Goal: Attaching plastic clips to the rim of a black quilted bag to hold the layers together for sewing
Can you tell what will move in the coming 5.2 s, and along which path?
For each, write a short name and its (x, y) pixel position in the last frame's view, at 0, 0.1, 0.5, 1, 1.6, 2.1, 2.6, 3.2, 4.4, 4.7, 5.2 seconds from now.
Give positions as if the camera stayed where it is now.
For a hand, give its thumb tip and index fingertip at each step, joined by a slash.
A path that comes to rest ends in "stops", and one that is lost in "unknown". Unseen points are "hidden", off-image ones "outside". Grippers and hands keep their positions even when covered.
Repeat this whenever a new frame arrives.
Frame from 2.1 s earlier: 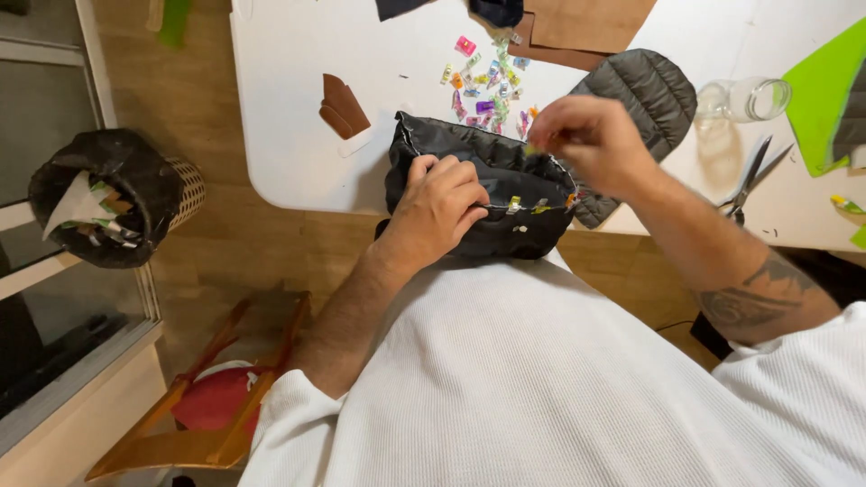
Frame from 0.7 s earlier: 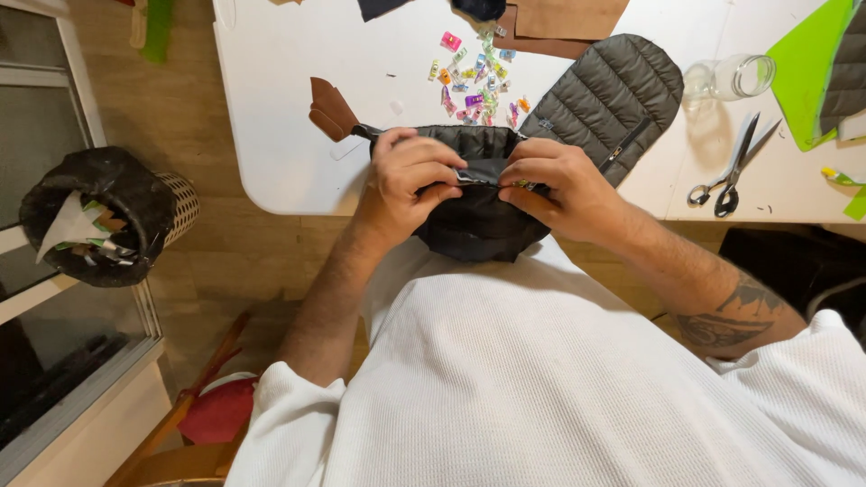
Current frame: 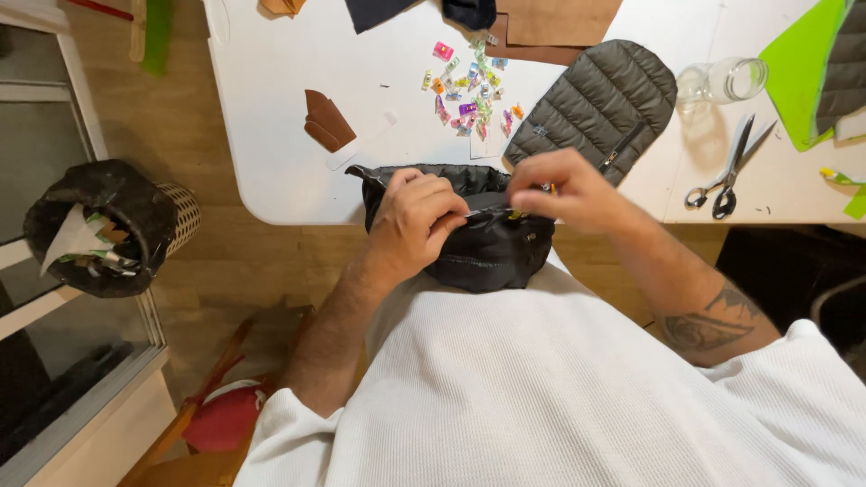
black quilted bag: (468, 225) (465, 225) (439, 218) (426, 223) (421, 214) (422, 213) (423, 207) (422, 203) (412, 204) (414, 206) (420, 206)
yellow-green plastic clip: (514, 214) (515, 210) (503, 194) (499, 198) (508, 202) hidden hidden hidden hidden hidden hidden
clear plastic clip: hidden hidden hidden (499, 88) (484, 202) hidden hidden (493, 184) hidden hidden hidden
left hand: (471, 216)/(461, 215) (472, 215)/(461, 216) (452, 205)/(448, 209) (451, 206)/(446, 214) (474, 202)/(460, 206) (437, 201)/(430, 175) (441, 200)/(442, 178) (450, 186)/(441, 185) (450, 186)/(434, 186) (438, 194)/(426, 177) (429, 193)/(417, 176)
right hand: (508, 200)/(510, 203) (519, 120)/(525, 117) (496, 85)/(505, 85) (498, 84)/(504, 87) (489, 202)/(487, 190) (475, 200)/(479, 193) (479, 196)/(481, 192) (489, 160)/(485, 163) (468, 182)/(469, 171) (464, 182)/(462, 169) (452, 187)/(459, 180)

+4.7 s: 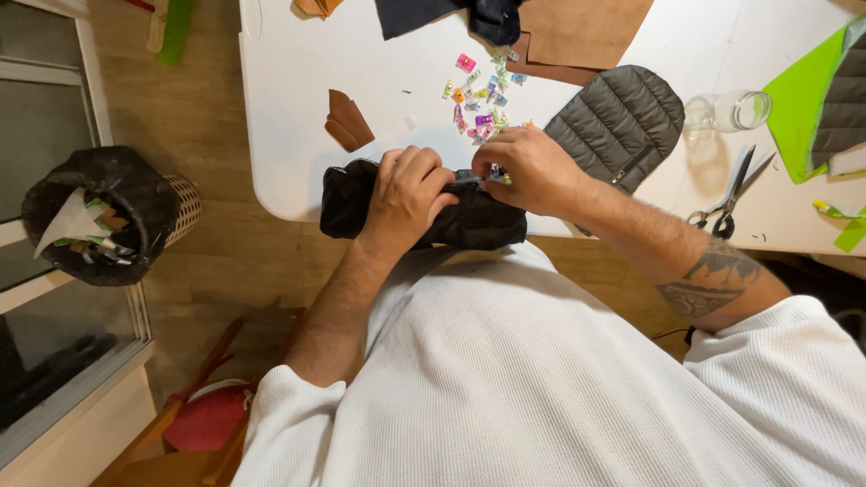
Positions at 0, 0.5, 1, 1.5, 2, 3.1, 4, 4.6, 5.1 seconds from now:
black quilted bag: (433, 207) (438, 208) (439, 204) (431, 203) (427, 206) (419, 161) (469, 188) (468, 220) (469, 213)
clear plastic clip: hidden hidden (509, 178) (503, 171) hidden (323, 38) hidden hidden hidden
clear plastic clip: (482, 184) (485, 183) (488, 183) (481, 174) hidden (303, 73) hidden hidden hidden
light blue plastic clip: hidden hidden hidden (500, 84) (445, 175) (283, 124) hidden hidden hidden
left hand: (457, 197)/(448, 180) (448, 195)/(439, 178) (441, 185)/(433, 189) (439, 185)/(427, 186) (446, 182)/(434, 181) (294, 131)/(291, 136) (385, 224)/(373, 193) (475, 224)/(471, 213) (463, 235)/(452, 236)
right hand: (482, 187)/(482, 175) (469, 191)/(478, 185) (526, 94)/(526, 91) (506, 103)/(507, 100) (452, 174)/(453, 163) (510, 100)/(491, 102) (437, 228)/(447, 223) (510, 229)/(516, 229) (493, 233)/(504, 236)

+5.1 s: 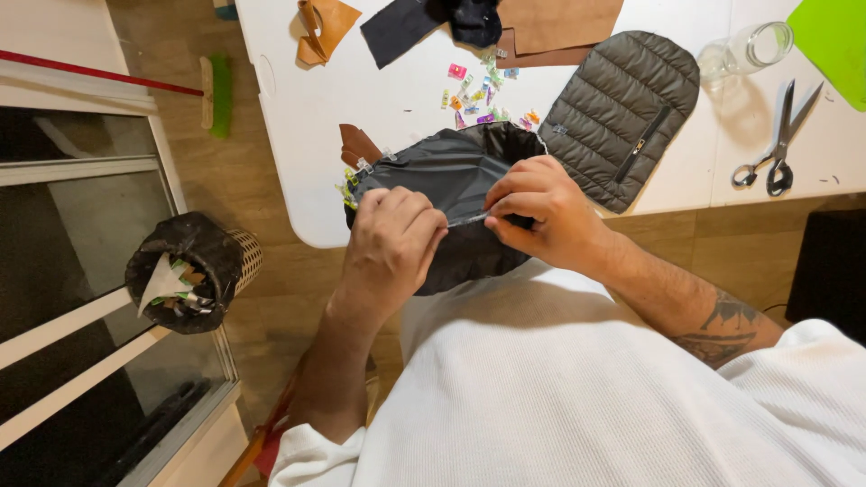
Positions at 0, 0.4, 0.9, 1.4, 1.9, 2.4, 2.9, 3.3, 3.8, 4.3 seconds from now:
black quilted bag: (453, 203) (434, 242) (421, 231) (441, 225) (431, 215) (442, 207) (443, 210) (423, 224) (425, 217) (427, 214)
orange plastic clip: (533, 118) (507, 141) (457, 185) (432, 229) (429, 230) hidden hidden hidden hidden hidden
blue plastic clip: (558, 130) (558, 130) (558, 130) (558, 130) (558, 130) (558, 130) (558, 130) (522, 141) (471, 158) (441, 205)
left hand: (449, 224)/(440, 227) (420, 244)/(418, 255) (420, 239)/(415, 245) (424, 228)/(418, 233) (418, 225)/(418, 226) (436, 225)/(427, 223) (431, 227)/(422, 230) (411, 231)/(400, 235) (420, 224)/(411, 229) (426, 215)/(417, 227)
right hand: (482, 218)/(495, 220) (528, 120)/(535, 104) (457, 181)/(450, 184) (468, 205)/(471, 189) (482, 214)/(485, 212) (469, 208)/(480, 211) (484, 178)/(487, 174) (561, 140)/(557, 135) (474, 165)/(482, 154) (452, 209)/(451, 209)

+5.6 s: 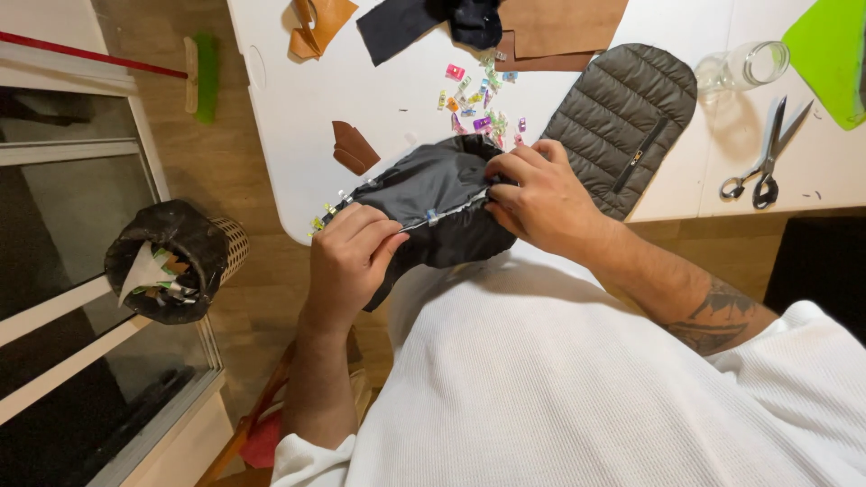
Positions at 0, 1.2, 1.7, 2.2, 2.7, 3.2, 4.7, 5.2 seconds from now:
left hand: (408, 226)/(400, 231) (425, 210)/(417, 199) (425, 198)/(419, 189) (430, 195)/(422, 183) (430, 196)/(425, 193) (425, 202)/(415, 191) (414, 215)/(401, 216) (408, 209)/(400, 205)
right hand: (489, 206)/(497, 197) (478, 204)/(484, 199) (468, 194)/(479, 194) (474, 189)/(486, 193) (479, 197)/(488, 188) (529, 127)/(528, 125) (449, 172)/(448, 182) (454, 215)/(468, 210)

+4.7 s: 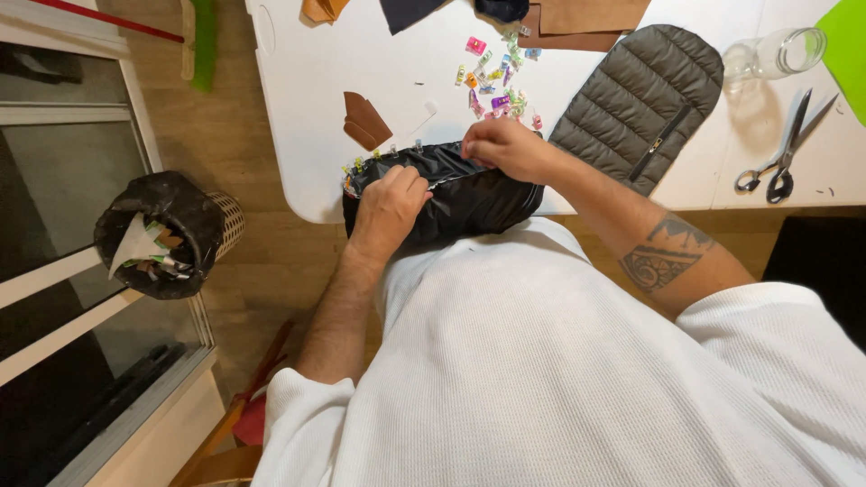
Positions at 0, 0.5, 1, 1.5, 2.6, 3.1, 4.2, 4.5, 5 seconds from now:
left hand: (431, 193)/(418, 194) (426, 187)/(418, 182) (428, 175)/(423, 183) (439, 175)/(428, 175) (435, 193)/(419, 193) stops
right hand: (470, 150)/(468, 160) (472, 195)/(486, 191) (473, 179)/(483, 177) (477, 179)/(489, 180) (531, 134)/(530, 128) (476, 187)/(479, 171) (447, 193)/(452, 187) (448, 189)/(457, 184) (464, 174)/(472, 164)

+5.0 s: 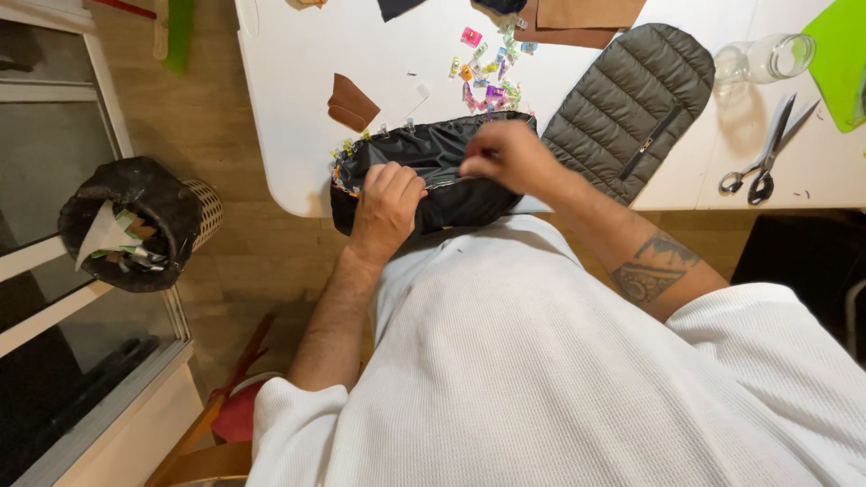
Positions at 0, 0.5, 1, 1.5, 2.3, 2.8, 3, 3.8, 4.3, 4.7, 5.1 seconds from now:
black quilted bag: (436, 174) (429, 177) (429, 177) (430, 178) (430, 174) (426, 173) (426, 174) (416, 179) (416, 180) (417, 186) (417, 191)
orange plastic clip: (355, 192) hidden hidden hidden (337, 180) (343, 197) (338, 198) (336, 197) (333, 199) (323, 192) (332, 207)
pale blue plastic clip: hidden (515, 91) (475, 113) (429, 173) (417, 172) hidden hidden hidden hidden hidden hidden
green plastic clip: hidden hidden hidden hidden hidden hidden hidden (450, 166) (449, 180) (440, 193) (447, 203)
left hand: (430, 186)/(420, 188) (418, 177)/(409, 188) (422, 170)/(410, 185) (427, 176)/(415, 184) (415, 180)/(405, 180) (452, 181)/(435, 188) (440, 176)/(429, 194) (438, 173)/(428, 189) (435, 183)/(427, 196) (429, 197)/(420, 203) (431, 207)/(424, 216)
right hand: (460, 170)/(468, 159) (517, 95)/(519, 85) (487, 113)/(481, 105) (430, 176)/(429, 166) (487, 179)/(494, 177) (491, 166)/(495, 158) (526, 102)/(528, 91) (446, 173)/(444, 156) (475, 163)/(468, 148) (507, 127)/(509, 120) (447, 141)/(454, 129)

